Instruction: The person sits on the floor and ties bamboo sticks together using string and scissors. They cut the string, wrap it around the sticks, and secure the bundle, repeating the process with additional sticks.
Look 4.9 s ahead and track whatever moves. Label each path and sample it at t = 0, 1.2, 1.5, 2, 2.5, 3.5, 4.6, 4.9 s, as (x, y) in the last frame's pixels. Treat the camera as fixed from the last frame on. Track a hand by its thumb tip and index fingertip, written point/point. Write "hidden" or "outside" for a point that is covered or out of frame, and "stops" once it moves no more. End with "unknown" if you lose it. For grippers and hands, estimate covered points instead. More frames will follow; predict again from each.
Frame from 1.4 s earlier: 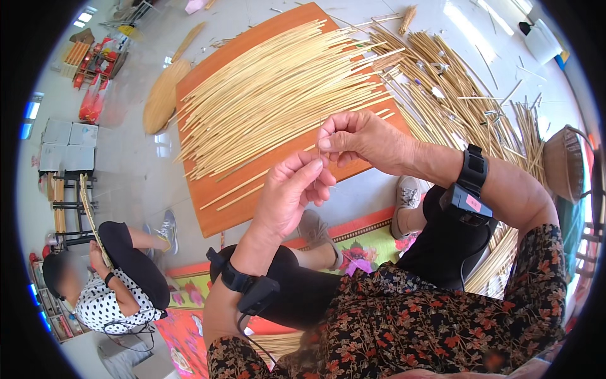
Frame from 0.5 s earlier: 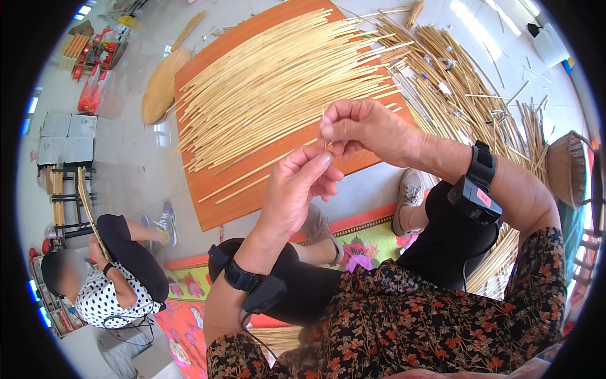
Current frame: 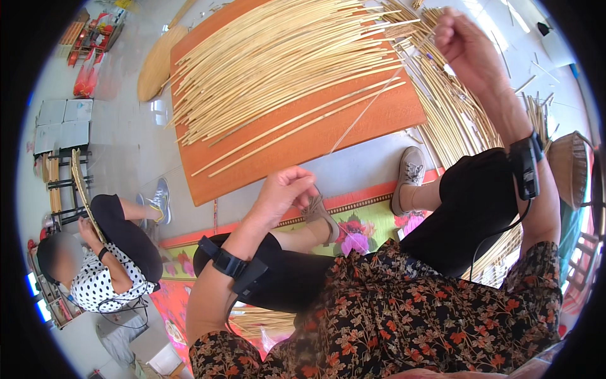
needle with white string: (365, 110) (368, 119) (338, 79) (296, 81) (311, 124) (268, 85) (263, 122) (283, 118)
left hand: (311, 178)/(313, 182) (327, 147)/(329, 129) (327, 80)/(339, 70) (165, 108)/(168, 107) (284, 90)/(290, 100) (226, 75)/(234, 72) (254, 94)/(258, 100) (278, 90)/(281, 96)
right hand: (454, 13)/(446, 16) (407, 92)/(400, 93) (345, 80)/(342, 94) (424, 80)/(432, 87) (355, 91)/(364, 99) (313, 78)/(321, 88) (309, 141)/(300, 150) (287, 92)/(289, 93)

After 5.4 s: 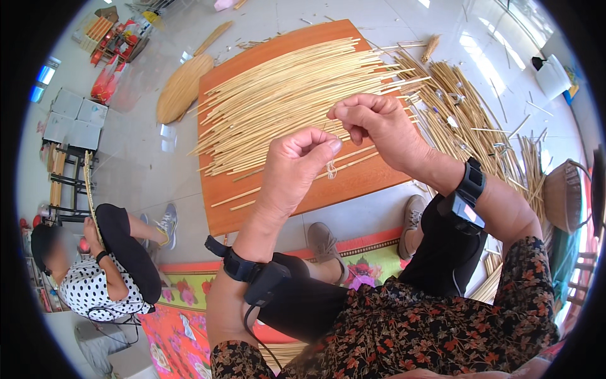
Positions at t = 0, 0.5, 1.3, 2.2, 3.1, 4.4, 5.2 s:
needle with white string: (330, 166) (326, 168) (325, 171) (334, 187) (326, 199) (310, 202) (316, 204)
left hand: (337, 145)/(338, 148) (323, 139)/(325, 143) (314, 139)/(313, 145) (326, 141)/(321, 113) (151, 263)/(152, 262) (142, 259)/(145, 261) (127, 250)/(137, 255)
right hand: (340, 113)/(336, 124) (350, 150)/(354, 146) (355, 142)/(355, 143) (328, 129)/(327, 136) (314, 169)/(313, 170) (293, 177)/(292, 178) (302, 174)/(300, 174)

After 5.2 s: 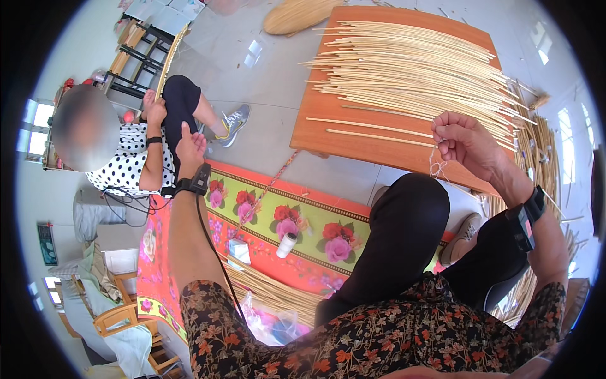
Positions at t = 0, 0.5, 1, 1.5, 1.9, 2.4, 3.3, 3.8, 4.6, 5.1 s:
needle with white string: (436, 161) (442, 159) (436, 162) (438, 163) (446, 162) (455, 159) (454, 158) (453, 160) (464, 160) (496, 162)
dark red-handled pliers: hidden hidden hidden hidden hidden hidden hidden (152, 114) (446, 68) (497, 114)
left hand: (185, 124)/(192, 134) (200, 112)/(211, 117) (187, 130)/(191, 129) (186, 135)/(190, 133) (190, 126)/(195, 125) (187, 122)/(194, 124) (166, 110)/(176, 105) (158, 102)/(168, 104) (441, 78)/(454, 86) (497, 121)/(501, 129)
right hand: (438, 129)/(435, 128) (446, 127)/(443, 127) (439, 128)/(436, 128) (442, 124)/(440, 124) (455, 121)/(453, 123) (467, 121)/(464, 124) (466, 123)/(463, 125) (464, 124)/(463, 127) (477, 118)/(476, 115) (509, 137)/(515, 121)

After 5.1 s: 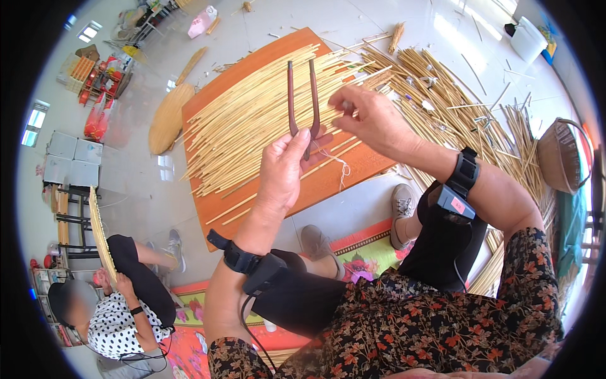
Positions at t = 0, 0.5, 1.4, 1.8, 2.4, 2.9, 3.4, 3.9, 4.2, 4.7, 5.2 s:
needle with white string: (336, 161) (321, 179) (317, 178) (311, 175) (305, 175) (305, 177) (305, 178) (307, 178) stops
dark red-handled pliers: (305, 121) (364, 104) (346, 104) (336, 120) (324, 135) (327, 133) (326, 135) (326, 135) (327, 135) (326, 132) (328, 130)
left hand: (306, 129)/(322, 128) (313, 144)/(326, 140) (304, 136)/(310, 138) (295, 131)/(301, 133) (295, 133)/(299, 137) (296, 135)/(301, 139) (297, 135)/(302, 140) stops
right hand: (338, 123)/(334, 104) (352, 118)/(353, 124) (328, 113)/(323, 121) (323, 129)/(318, 138) (329, 151)/(323, 144) (332, 148)/(329, 144) (329, 149)/(328, 141) (330, 143)/(331, 137) (332, 141)/(335, 136) (329, 143)/(333, 148) (331, 137)/(335, 137)

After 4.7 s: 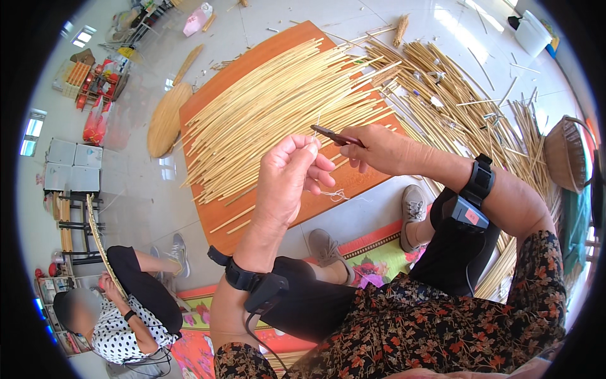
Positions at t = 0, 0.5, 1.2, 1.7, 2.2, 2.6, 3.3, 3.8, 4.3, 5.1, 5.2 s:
needle with white string: (324, 192) (325, 193) (320, 193) (318, 193) (319, 193) (317, 195) (310, 192) stops
left hand: (312, 143)/(320, 150) (313, 144)/(319, 152) (310, 144)/(317, 150) (312, 143)/(317, 150) (312, 145)/(320, 148) (309, 148)/(318, 147) (305, 142)/(312, 143) (293, 138)/(313, 141) (306, 143)/(315, 143) stops
right hand: (342, 150)/(346, 154) (344, 143)/(347, 142) (340, 154)/(341, 146) (339, 152)/(341, 153) (343, 145)/(343, 143) (341, 146)/(342, 151) (338, 148)/(340, 154) (339, 146)/(343, 150) (341, 151)/(340, 142) (340, 153)/(342, 153) (339, 153)/(341, 151)

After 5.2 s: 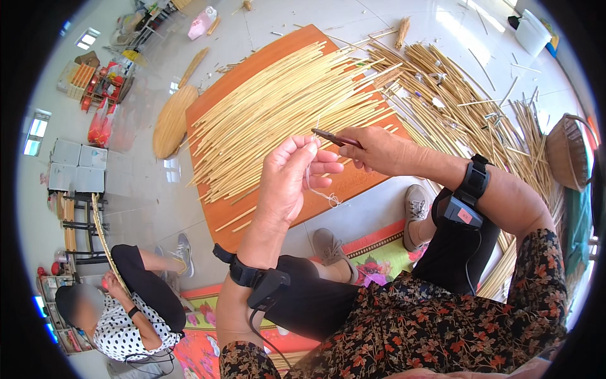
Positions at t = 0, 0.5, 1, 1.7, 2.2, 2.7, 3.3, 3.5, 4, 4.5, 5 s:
right hand: (342, 151)/(343, 150) (342, 146)/(345, 142) (345, 142)/(352, 140) (348, 149)/(349, 140) (344, 147)/(347, 147) (344, 143)/(351, 147) (341, 151)/(345, 148) (343, 151)/(346, 142) (338, 156)/(339, 144) (344, 148)/(345, 132) (338, 152)/(342, 150)

